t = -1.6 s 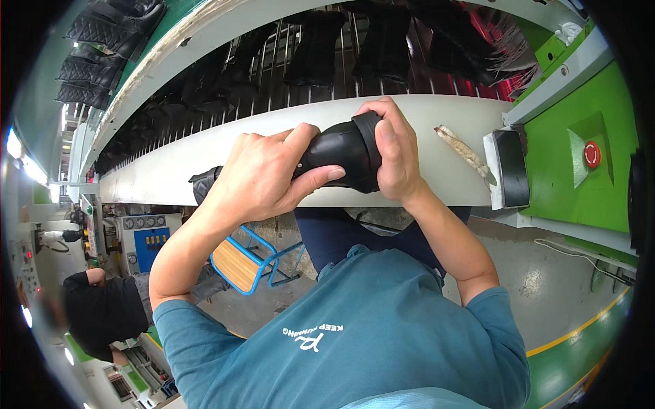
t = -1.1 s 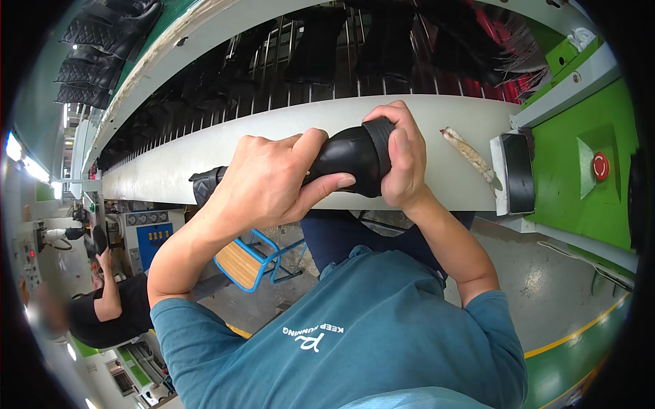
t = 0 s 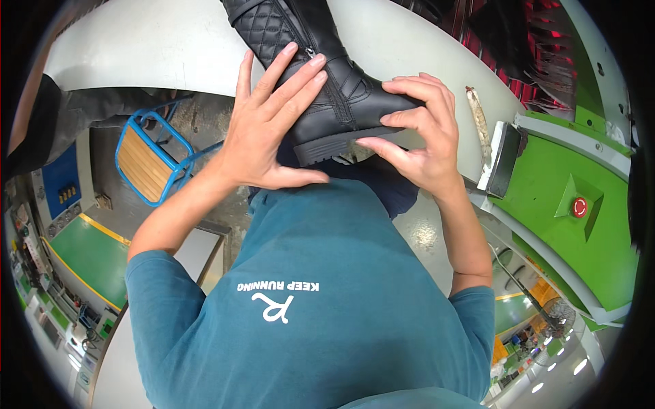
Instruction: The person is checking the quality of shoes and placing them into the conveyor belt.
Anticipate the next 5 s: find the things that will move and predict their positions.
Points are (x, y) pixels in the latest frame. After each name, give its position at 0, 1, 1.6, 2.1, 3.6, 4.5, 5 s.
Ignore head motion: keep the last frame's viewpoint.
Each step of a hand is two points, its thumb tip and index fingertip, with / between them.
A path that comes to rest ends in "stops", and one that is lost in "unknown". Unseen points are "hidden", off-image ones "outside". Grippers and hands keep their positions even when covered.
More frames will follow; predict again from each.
black quilted boot: (322, 77) (373, 57) (372, 56) (369, 44) hidden hidden hidden
left hand: (317, 156)/(325, 78) (329, 121)/(291, 62) (340, 115)/(343, 71) (340, 120)/(339, 80) (115, 226)/(133, 65) unknown
right hand: (367, 142)/(390, 116) (396, 148)/(407, 104) (361, 122)/(361, 100) (358, 110)/(363, 101) (238, 343)/(79, 318) outside outside

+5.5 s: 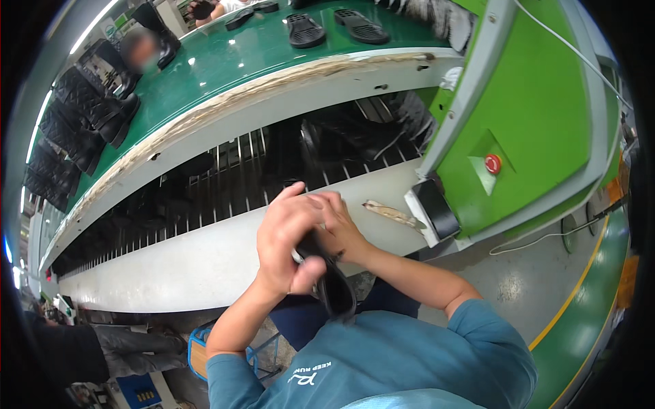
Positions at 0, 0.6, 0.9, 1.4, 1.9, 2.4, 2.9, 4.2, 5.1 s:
black quilted boot: (330, 281) (329, 248) (303, 257) (335, 272) (361, 270) (382, 265) (393, 280) (357, 303) (357, 312)
black rubber sole: (305, 30) (305, 30) (305, 30) (305, 30) (301, 29) (222, 136) (311, 237) (302, 219) (299, 229)
left hand: (328, 269)/(318, 209) (289, 194)/(300, 204) (269, 223)/(283, 233) (395, 138)/(370, 108) (320, 39)/(285, 28) (183, 33)/(191, 27) (288, 201)/(291, 190) (321, 239)/(305, 212) (321, 251)/(303, 223)
right hand: (307, 218)/(314, 196) (311, 203)/(293, 218) (304, 231)/(307, 246) (317, 227)/(306, 223) (356, 218)/(343, 208) (366, 215)/(346, 215) (384, 224)/(346, 235) (349, 261)/(323, 254) (345, 268)/(324, 263)

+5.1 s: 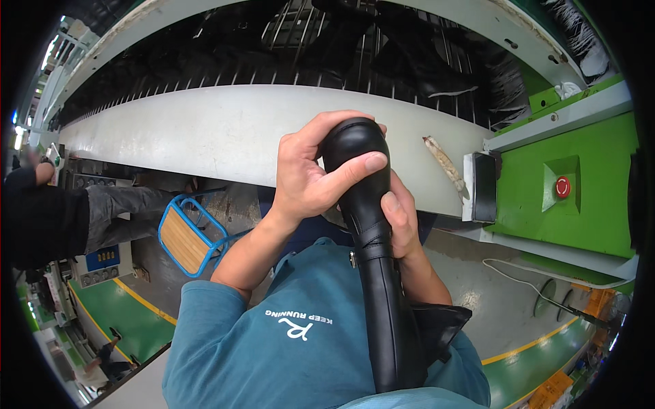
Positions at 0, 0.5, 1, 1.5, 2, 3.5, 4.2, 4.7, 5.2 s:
black quilted boot: (377, 251) (384, 242) (391, 246) (415, 202) (337, 131) (344, 126) (314, 147) (324, 132) (331, 136)
black rubber sole: (353, 123) (328, 119) (353, 167) (332, 160) (339, 191) (351, 174) (404, 148) (394, 139) (401, 139)
left hand: (374, 159)/(368, 117) (344, 156)/(326, 107) (330, 224)/(335, 154) (321, 231)/(309, 149) (331, 206)/(318, 166) (347, 187)/(337, 167) (328, 172)/(336, 111) (343, 169)/(332, 112) (350, 176)/(342, 120)
right hand: (387, 192)/(358, 176) (369, 206)/(401, 177) (399, 202)/(401, 183) (393, 184)/(388, 143) (369, 172)/(373, 140) (366, 173)/(366, 136) (366, 154)/(384, 95) (409, 120)/(379, 108) (406, 127)/(383, 115)

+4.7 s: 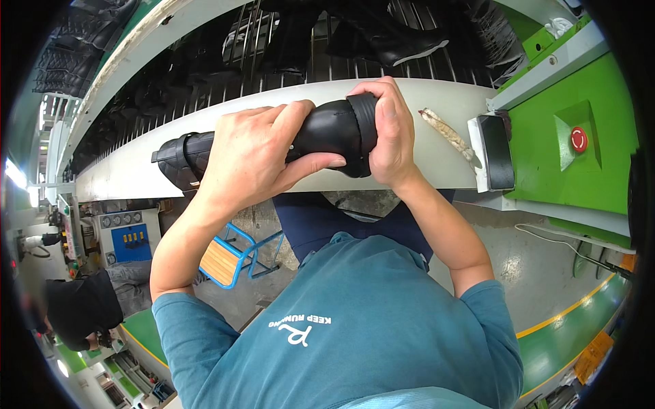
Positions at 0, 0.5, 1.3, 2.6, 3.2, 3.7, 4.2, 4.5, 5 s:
black quilted boot: (302, 135) (306, 140) (312, 150) (345, 133) (343, 129) (339, 125) (344, 138) (345, 139) (329, 125)
black rubber sole: (366, 128) (370, 129) (328, 196) (335, 182) (336, 178) (342, 176) (349, 194) (349, 196) (319, 194)
left hand: (331, 166)/(306, 112) (340, 173)/(318, 118) (329, 206)/(305, 161) (322, 195)/(307, 159) (336, 182)/(325, 152) (337, 177)/(326, 156) (340, 196)/(331, 181) (341, 200)/(331, 184) (322, 198)/(301, 171)
right hand: (385, 101)/(355, 95) (383, 109)/(361, 102) (350, 191)/(351, 179) (356, 189)/(349, 170) (354, 180)/(355, 166) (348, 179)/(344, 123) (354, 208)/(350, 126) (352, 208)/(352, 133) (326, 192)/(321, 130)

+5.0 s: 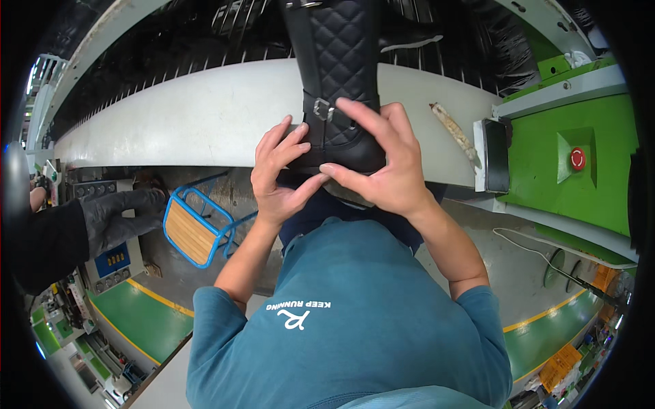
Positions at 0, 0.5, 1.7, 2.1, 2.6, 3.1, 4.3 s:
black quilted boot: (340, 102) (207, 155) hidden hidden hidden hidden hidden
black rubber sole: (325, 172) (293, 171) hidden hidden hidden hidden hidden
black quilted boot: (404, 31) (404, 31) (371, 23) (486, 140) (365, 169) (424, 186) (372, 205)
black rubber sole: hidden outside outside outside (253, 27) (274, 88) (348, 86)
left hand: (325, 176)/(308, 145) (252, 199)/(237, 132) unknown
right hand: (333, 170)/(342, 104) (322, 157)/(321, 110) (390, 23)/(379, 57) (470, 65)/(432, 101) (376, 107)/(396, 66) (418, 98)/(419, 67) (379, 139)/(354, 143)

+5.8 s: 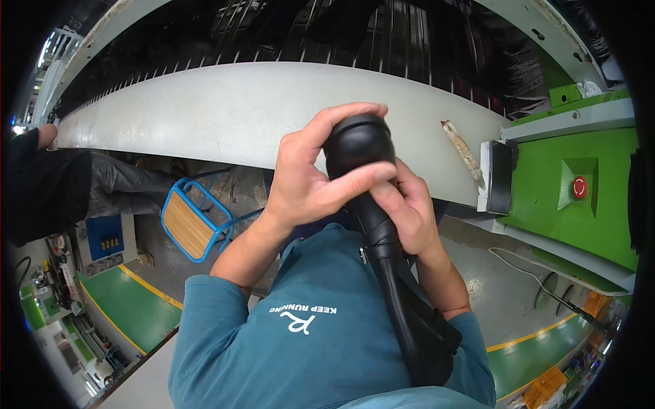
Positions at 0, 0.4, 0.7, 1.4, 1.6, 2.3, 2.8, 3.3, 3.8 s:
black quilted boot: (381, 243) (384, 236) (402, 230) (444, 184) (398, 125) (362, 125) (361, 125) (362, 121) (370, 123)
black rubber sole: (358, 121) (326, 131) (351, 145) (363, 140) (364, 207) (339, 186) (337, 186) (347, 185) (368, 180)
left hand: (374, 162)/(372, 109) (346, 167)/(325, 118) (329, 182)/(309, 127) (335, 202)/(322, 131) (337, 214)/(331, 149) (346, 203)/(336, 163) (346, 199)/(332, 163) (348, 195)/(335, 168) (345, 192)/(331, 168)
right hand: (375, 179)/(361, 167) (393, 198)/(393, 170) (401, 191)/(416, 166) (414, 174)/(422, 121) (421, 145)/(419, 129) (355, 192)/(351, 177) (351, 196)/(348, 179) (360, 191)/(352, 167) (396, 128)/(405, 133)

